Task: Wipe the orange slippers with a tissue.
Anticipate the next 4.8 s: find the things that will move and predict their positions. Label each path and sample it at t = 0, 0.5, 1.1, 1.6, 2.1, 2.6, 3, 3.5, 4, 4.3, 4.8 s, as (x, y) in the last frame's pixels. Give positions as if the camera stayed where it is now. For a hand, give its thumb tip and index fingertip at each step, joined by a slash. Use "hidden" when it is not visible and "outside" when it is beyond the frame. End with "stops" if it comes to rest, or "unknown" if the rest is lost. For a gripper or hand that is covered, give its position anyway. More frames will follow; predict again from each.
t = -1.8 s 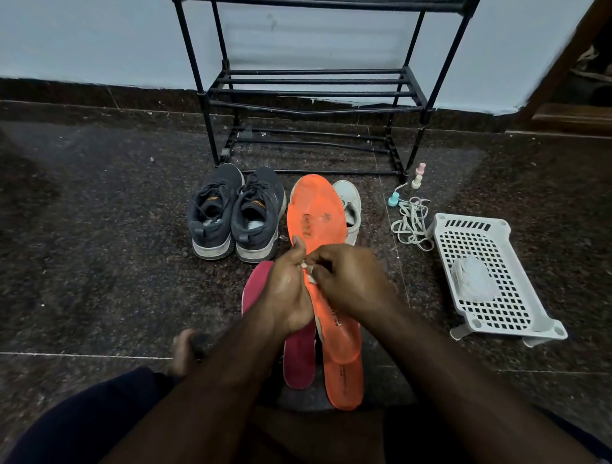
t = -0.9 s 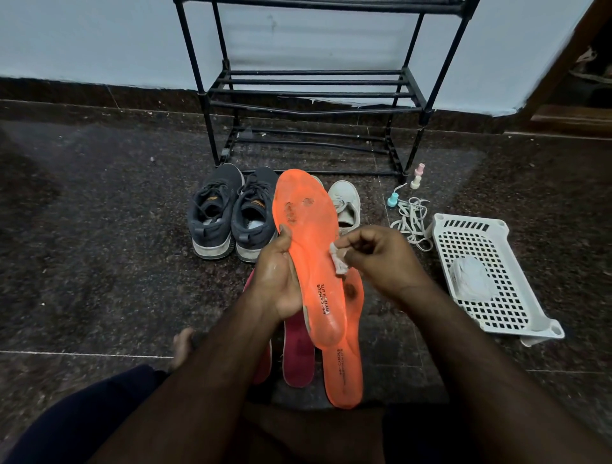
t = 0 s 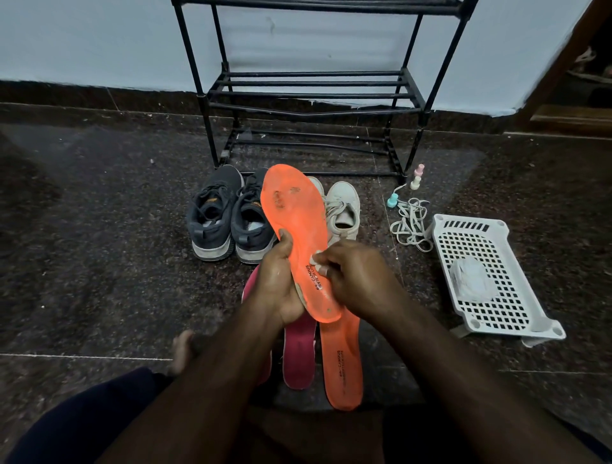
orange insole: (304, 239) (303, 237) (308, 241) (304, 239) (302, 236) (305, 240) (299, 234) (295, 229) (289, 231) (300, 229) (302, 227)
small crumpled white tissue: (318, 265) (311, 276) (307, 290) (307, 290) (318, 270) (312, 268) (310, 281) (313, 269) (301, 280) (303, 273) (304, 267)
left hand: (286, 230)/(327, 242) (280, 227)/(322, 239) (287, 233)/(328, 252) (287, 232)/(326, 247) (283, 229)/(324, 241) (289, 229)/(334, 244) (278, 226)/(321, 238) (284, 218)/(324, 230) (275, 224)/(322, 232) (284, 227)/(327, 240) (289, 232)/(329, 243)
right hand: (320, 267)/(312, 256) (317, 274)/(305, 265) (310, 287)/(297, 281) (311, 282)/(298, 278) (325, 265)/(308, 253) (319, 263)/(317, 254) (318, 281)/(303, 272) (317, 267)/(308, 256) (308, 284)/(298, 275) (312, 275)/(300, 269) (308, 268)/(304, 264)

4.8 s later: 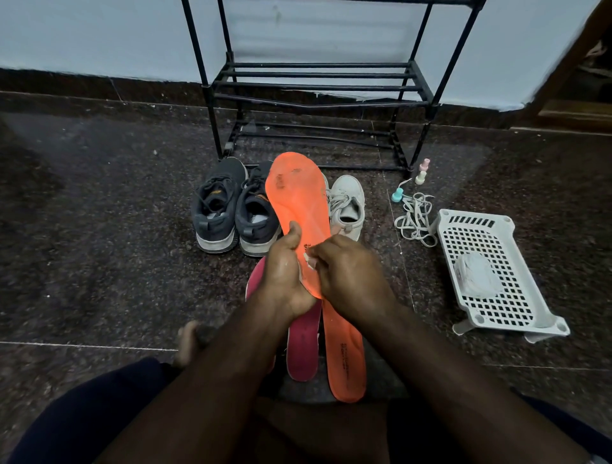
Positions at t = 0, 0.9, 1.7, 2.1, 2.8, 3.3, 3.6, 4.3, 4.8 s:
orange insole: (308, 220) (302, 219) (303, 218) (291, 215) (314, 227) (318, 238) (320, 232) (316, 236) (313, 248)
small crumpled white tissue: (310, 259) (319, 255) (318, 253) (317, 272) (348, 229) (324, 252) (332, 249) (326, 246) (336, 248)
left hand: (295, 225)/(335, 236) (289, 220)/(333, 228) (291, 221)/(333, 228) (280, 213)/(319, 217) (315, 236)/(326, 228) (315, 224)/(329, 229) (312, 217)/(342, 231) (304, 230)/(330, 238) (303, 224)/(331, 235)
right hand: (314, 261)/(310, 257) (324, 252)/(319, 247) (326, 251)/(320, 248) (320, 265)/(316, 264) (357, 227)/(348, 216) (333, 256)/(324, 247) (334, 246)/(331, 235) (333, 249)/(326, 244) (335, 248)/(331, 240)

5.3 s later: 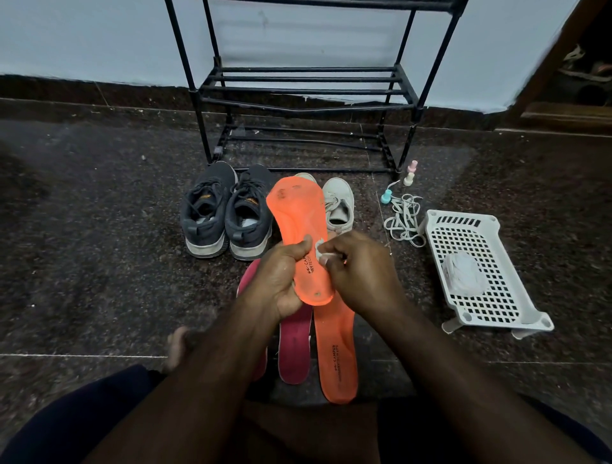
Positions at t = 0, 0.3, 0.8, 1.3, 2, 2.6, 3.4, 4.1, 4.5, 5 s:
orange insole: (303, 234) (301, 236) (288, 226) (287, 229) (288, 229) (309, 241) (302, 243) (303, 250) stops
small crumpled white tissue: (323, 254) (324, 245) (320, 260) (321, 262) (321, 262) (354, 225) (311, 247) (301, 266) (302, 273) (303, 277)
left hand: (311, 240)/(327, 240) (306, 240)/(322, 240) (295, 235)/(320, 232) (294, 235)/(321, 232) (295, 236)/(320, 234) (324, 257)/(329, 238) (298, 225)/(325, 235) (295, 235)/(315, 243) (300, 239)/(320, 246) (302, 241)/(323, 249)
right hand: (322, 255)/(320, 246) (327, 251)/(322, 245) (320, 259)/(315, 256) (325, 261)/(319, 258) (327, 262)/(322, 259) (354, 221)/(350, 210) (320, 255)/(312, 236) (309, 271)/(301, 264) (310, 275)/(298, 270) (307, 269)/(307, 268)

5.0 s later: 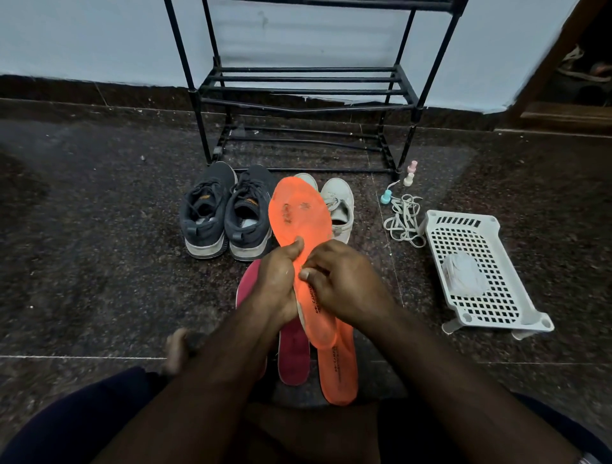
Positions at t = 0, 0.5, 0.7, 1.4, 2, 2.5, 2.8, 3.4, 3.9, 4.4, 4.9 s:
orange insole: (307, 252) (310, 259) (308, 249) (308, 252) (302, 251) (310, 263) (315, 277) (309, 278) (323, 281) stops
small crumpled white tissue: (303, 277) (312, 269) (316, 266) (310, 261) (298, 282) (344, 238) (341, 231) (310, 243) (329, 237) (322, 237) (348, 217)
left hand: (302, 242)/(323, 250) (308, 240)/(330, 246) (303, 238)/(327, 245) (302, 237)/(329, 245) (298, 234)/(318, 246) (308, 240)/(328, 241) (310, 236)/(336, 241) (296, 229)/(329, 240) (301, 235)/(330, 239) (303, 233)/(336, 237) (304, 224)/(338, 233)
right hand: (307, 269)/(307, 269) (330, 252)/(321, 248) (318, 264)/(314, 261) (312, 259)/(314, 255) (295, 282)/(300, 279) (338, 236)/(336, 221) (334, 233)/(335, 220) (315, 260)/(310, 257) (338, 244)/(329, 238) (328, 241)/(324, 230) (351, 222)/(354, 203)

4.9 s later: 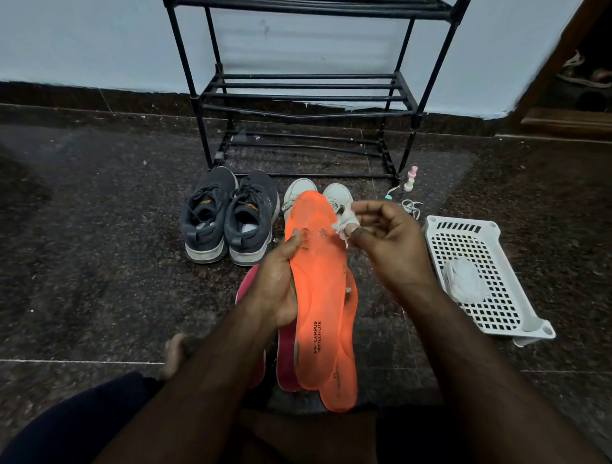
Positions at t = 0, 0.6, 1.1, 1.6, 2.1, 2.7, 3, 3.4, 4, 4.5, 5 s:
orange insole: (318, 287) (322, 300) (329, 304) (327, 304) (326, 299) (323, 294) (323, 296) (322, 297) (312, 312) (320, 307) (327, 301)
small crumpled white tissue: (346, 223) (315, 234) (334, 221) (327, 235) (338, 222) (342, 234) (337, 238) (329, 245) (305, 273) (316, 257) (327, 244)
left hand: (303, 230)/(337, 239) (307, 240)/(341, 244) (314, 241)/(345, 247) (315, 240)/(344, 245) (313, 235)/(349, 246) (310, 233)/(349, 243) (307, 233)/(344, 242) (307, 235)/(343, 245) (304, 240)/(331, 253) (304, 244)/(334, 253) (306, 243)/(333, 247)
right hand: (349, 228)/(352, 209) (325, 240)/(318, 234) (345, 228)/(338, 223) (338, 238)/(329, 232) (343, 222)/(340, 208) (347, 228)/(344, 219) (338, 239)/(337, 226) (334, 245)/(331, 238) (307, 274)/(303, 271) (320, 259)/(319, 256) (333, 241)/(330, 240)

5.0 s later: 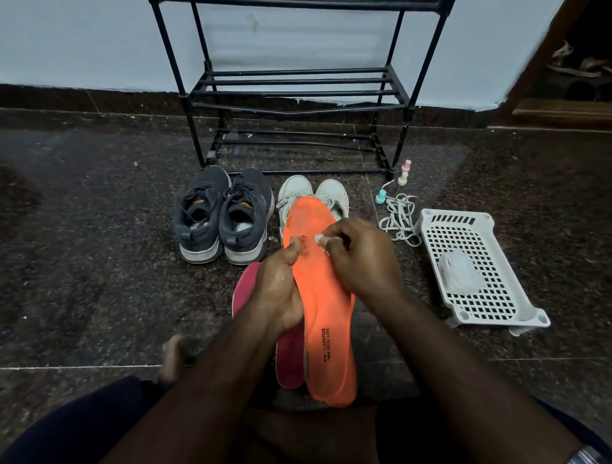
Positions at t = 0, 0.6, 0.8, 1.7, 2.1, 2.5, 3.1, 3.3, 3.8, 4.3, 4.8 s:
orange insole: (323, 297) (319, 299) (320, 299) (312, 297) (311, 304) (313, 293) (319, 299) (318, 306) (319, 305) (320, 302) (310, 290)
small crumpled white tissue: (321, 240) (328, 244) (321, 242) (307, 258) (299, 269) (307, 275) (318, 226) (304, 234) (306, 243) (322, 228) (327, 220)
left hand: (300, 240)/(328, 242) (302, 238)/(332, 243) (298, 237)/(329, 244) (294, 234)/(322, 244) (291, 233)/(322, 244) (290, 230)/(324, 240) (301, 234)/(337, 236) (301, 233)/(334, 241) (299, 233)/(332, 242) (299, 233)/(340, 240) (303, 225)/(321, 226)
right hand: (327, 237)/(325, 236) (331, 245)/(323, 237) (332, 246)/(324, 236) (315, 255)/(306, 249) (308, 265)/(299, 261) (312, 269)/(306, 259) (323, 230)/(320, 217) (313, 247)/(307, 239) (315, 247)/(309, 241) (331, 229)/(326, 223) (332, 220)/(329, 212)

